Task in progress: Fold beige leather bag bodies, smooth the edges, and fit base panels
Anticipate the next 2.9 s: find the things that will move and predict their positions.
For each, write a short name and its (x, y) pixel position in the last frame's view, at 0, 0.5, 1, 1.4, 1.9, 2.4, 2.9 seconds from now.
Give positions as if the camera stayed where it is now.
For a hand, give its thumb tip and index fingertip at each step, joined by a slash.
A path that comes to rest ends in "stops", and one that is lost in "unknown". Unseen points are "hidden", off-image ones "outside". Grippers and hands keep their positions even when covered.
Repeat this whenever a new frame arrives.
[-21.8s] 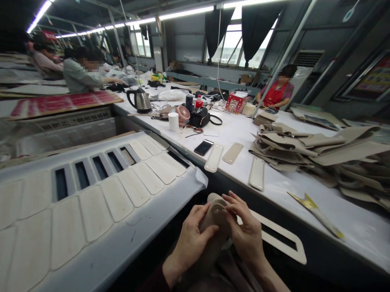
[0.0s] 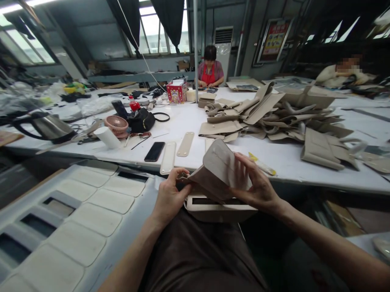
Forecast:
beige zippered inner pocket: (210, 185) (203, 199) (204, 202) (202, 201) hidden hidden hidden
cream oblong base panel: (227, 166) (218, 185) (222, 186) (222, 190) (217, 201) (218, 196) (222, 197)
right hand: (230, 187)/(236, 155) (228, 194)/(216, 176) (227, 192)/(212, 178) (226, 192)/(212, 181) (217, 199)/(205, 194) (207, 200)/(202, 199) (201, 205)/(197, 204)

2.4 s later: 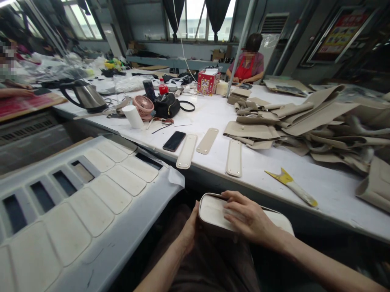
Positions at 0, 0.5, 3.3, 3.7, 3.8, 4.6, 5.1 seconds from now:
left hand: (198, 202)/(212, 205) (198, 202)/(210, 205) (193, 201)/(194, 198) (197, 201)/(202, 196) (198, 201)/(203, 196) (201, 201)/(209, 204) (204, 201)/(209, 201)
right hand: (228, 217)/(222, 212) (219, 219)/(214, 216) (215, 216)/(207, 208) (215, 216)/(210, 211) (216, 216)/(210, 212) (215, 215)/(211, 213) (215, 216)/(209, 208)

